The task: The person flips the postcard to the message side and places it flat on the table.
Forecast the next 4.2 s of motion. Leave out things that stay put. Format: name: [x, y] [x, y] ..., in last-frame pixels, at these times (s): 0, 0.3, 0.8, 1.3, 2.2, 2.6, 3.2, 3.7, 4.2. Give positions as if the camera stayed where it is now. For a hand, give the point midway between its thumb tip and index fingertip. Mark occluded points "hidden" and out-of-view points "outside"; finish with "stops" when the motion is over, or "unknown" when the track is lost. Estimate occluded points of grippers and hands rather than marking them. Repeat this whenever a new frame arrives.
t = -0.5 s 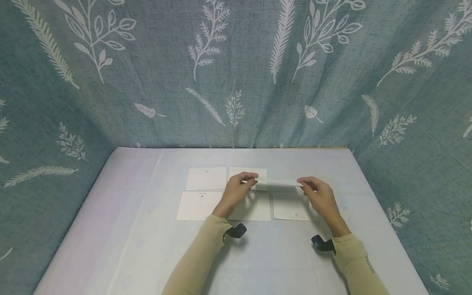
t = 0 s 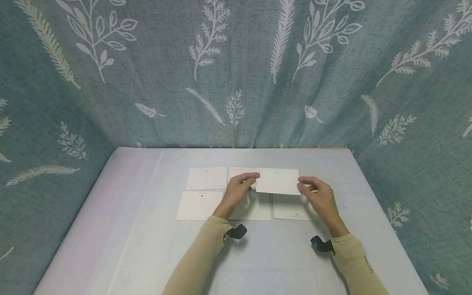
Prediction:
green and white postcard: [277, 181] [278, 180] [279, 179] [282, 176] [294, 168] [294, 173] [293, 178] stops
left hand: [251, 176] [252, 177] [250, 173] [253, 171] [266, 166] [268, 171] [268, 181] [265, 185] [266, 185]
right hand: [291, 182] [292, 180] [293, 178] [296, 175] [308, 167] [307, 173] [305, 178] stops

